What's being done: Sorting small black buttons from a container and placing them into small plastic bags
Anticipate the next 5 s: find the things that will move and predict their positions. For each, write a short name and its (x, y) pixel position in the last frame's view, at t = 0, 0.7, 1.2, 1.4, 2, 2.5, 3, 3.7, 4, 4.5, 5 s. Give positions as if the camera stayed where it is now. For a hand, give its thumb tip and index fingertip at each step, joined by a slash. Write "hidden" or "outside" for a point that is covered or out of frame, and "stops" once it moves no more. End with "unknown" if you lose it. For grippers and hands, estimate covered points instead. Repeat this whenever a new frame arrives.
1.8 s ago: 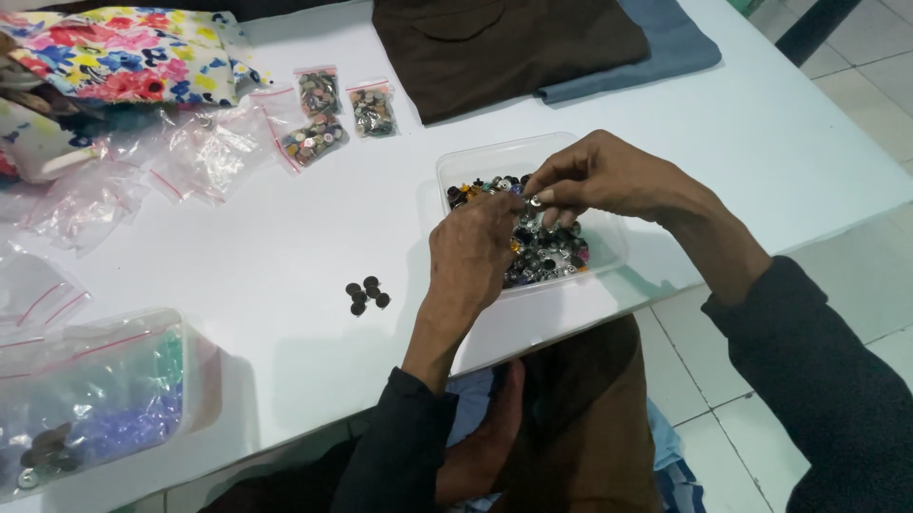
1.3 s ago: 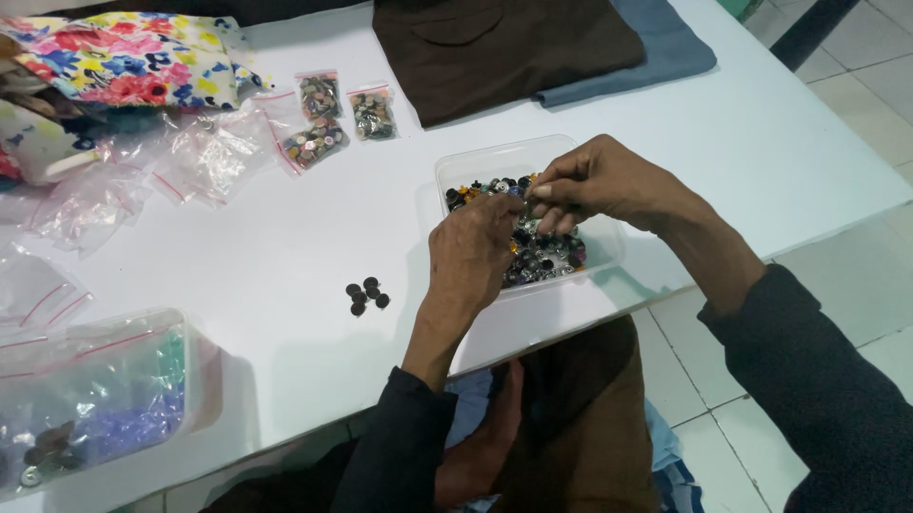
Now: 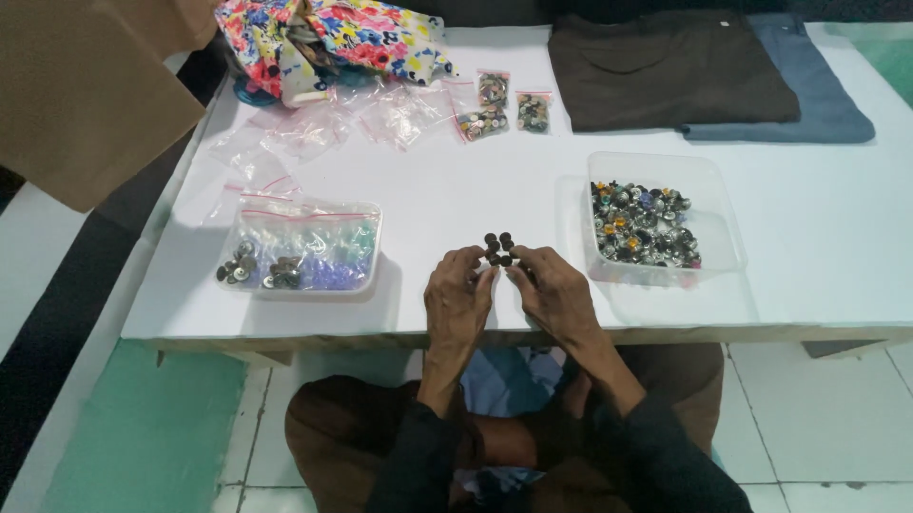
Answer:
small clear zip bag: hidden hidden hidden hidden hidden hidden hidden hidden hidden (385, 127) (398, 141)
left hand: (493, 268)/(485, 255) (494, 270)/(483, 249) (495, 267)/(484, 249) (496, 265)/(486, 248) (499, 265)/(490, 249) (495, 266)/(488, 244) (491, 264)/(486, 243) (465, 237)/(460, 222) (468, 226)/(462, 208) (446, 210)/(454, 211) (462, 225)/(467, 225)
right hand: (508, 268)/(513, 254) (507, 268)/(512, 244) (506, 268)/(512, 244) (507, 267)/(513, 243) (511, 268)/(515, 242) (504, 268)/(512, 229) (500, 269)/(505, 234) (507, 249)/(516, 220) (444, 170)/(444, 160) (370, 151)/(384, 141) (397, 166)/(391, 146)

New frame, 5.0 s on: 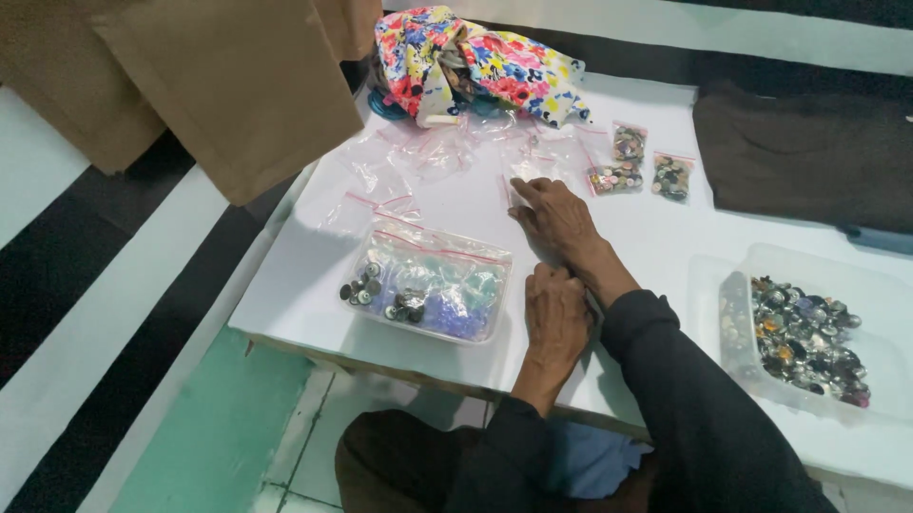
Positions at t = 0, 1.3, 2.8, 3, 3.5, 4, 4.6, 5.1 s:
small clear zip bag: (524, 182) (652, 209) (715, 298) (716, 304) (699, 325) (682, 356) (623, 335) (615, 322)
bunch of small black buttons: (615, 323) (615, 323) (615, 323) (615, 323) (615, 323) (615, 323) (630, 325) (649, 327)
left hand: (578, 284)/(581, 284) (649, 246)/(604, 200) (696, 315)/(701, 301) (684, 315)/(691, 301) (690, 345)/(685, 316) (674, 360)/(650, 348) (618, 343)/(593, 328) (611, 334)/(596, 310)
right hand: (517, 208)/(515, 185) (680, 227)/(667, 223) (727, 315)/(738, 290) (739, 348)/(706, 316) (739, 351)/(710, 330) (701, 360)/(693, 343) (661, 308)/(619, 309) (664, 301)/(651, 293)

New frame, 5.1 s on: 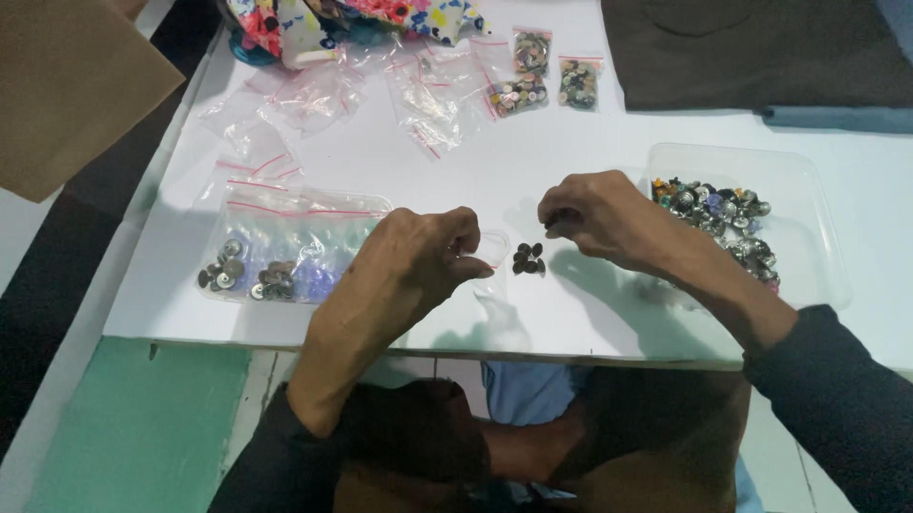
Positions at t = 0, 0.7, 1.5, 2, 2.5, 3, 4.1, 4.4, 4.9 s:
small clear zip bag: (488, 264) (473, 254) (499, 257) (472, 252) (471, 246) (478, 247) (499, 249) (474, 244) (473, 251)
bunch of small black buttons: (529, 258) (529, 258) (529, 258) (524, 268) (525, 269) (549, 246) (504, 270) (477, 264) (474, 268)
left hand: (485, 277)/(467, 254) (462, 260)/(446, 235) (498, 259)/(480, 229) (459, 252)/(443, 231) (460, 248)/(442, 228) (467, 251)/(453, 227) (497, 252)/(473, 226) (467, 245)/(446, 219) (465, 251)/(450, 226)
right hand: (552, 229)/(540, 222) (558, 239)/(525, 231) (520, 228)/(488, 219) (543, 266)/(532, 265) (532, 268)/(518, 270) (549, 240)/(538, 225) (527, 207)/(513, 203) (528, 276)/(516, 265) (530, 219)/(515, 199)

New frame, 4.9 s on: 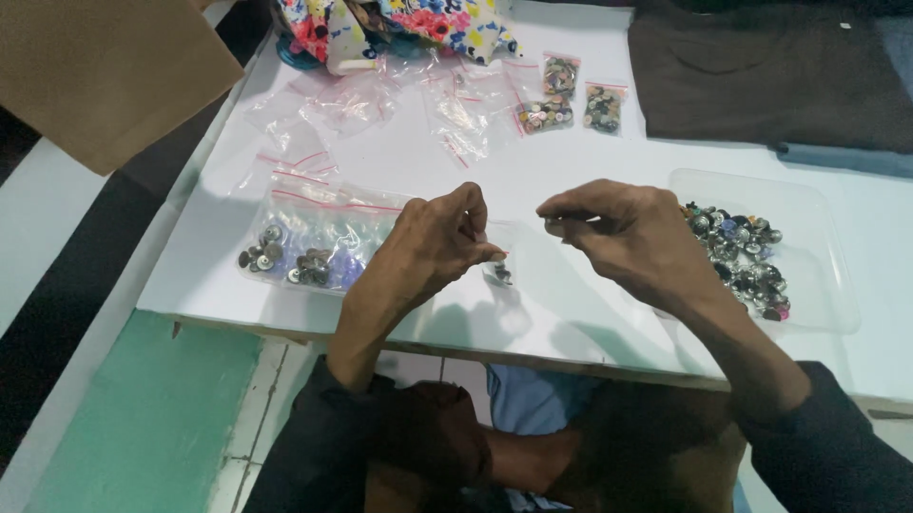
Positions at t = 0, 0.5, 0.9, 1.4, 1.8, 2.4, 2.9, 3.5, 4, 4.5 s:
small clear zip bag: (499, 256) (521, 266) (538, 261) (533, 261) (537, 264) (417, 247) (336, 247) (328, 255) (326, 263) (313, 236)
bunch of small black buttons: (501, 272) (522, 284) (543, 275) (526, 278) (524, 283) (396, 295) (317, 277) (305, 275) (306, 274) hidden
left hand: (492, 256)/(480, 231) (517, 260)/(503, 251) (532, 266)/(523, 261) (538, 252)/(524, 252) (533, 256)/(519, 253) (393, 208)/(380, 194) (350, 211)/(352, 197) (335, 217)/(347, 188) (337, 223)/(352, 185) (307, 194)/(326, 155)
right hand: (557, 230)/(543, 210) (543, 265)/(531, 245) (564, 268)/(543, 213) (560, 248)/(553, 240) (554, 249)/(551, 245) (410, 284)/(417, 194) (311, 301)/(325, 249) (294, 327)/(305, 244) (303, 315)/(309, 252) (300, 342)/(302, 245)

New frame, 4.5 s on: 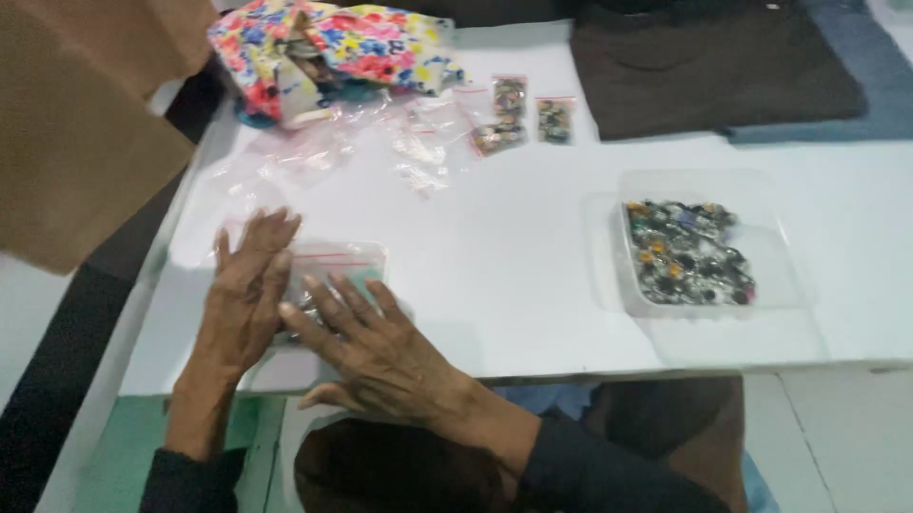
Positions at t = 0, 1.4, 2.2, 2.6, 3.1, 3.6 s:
left hand: (286, 261)/(299, 220) (660, 270)/(666, 268) (676, 277)/(683, 259) (685, 270)/(686, 265) (699, 278)/(698, 260) (690, 276)/(685, 264)
right hand: (298, 406)/(287, 311) (736, 252)/(724, 246) (741, 275)/(723, 258) (732, 258)/(710, 250) (733, 237)/(708, 229) (725, 252)/(707, 254)

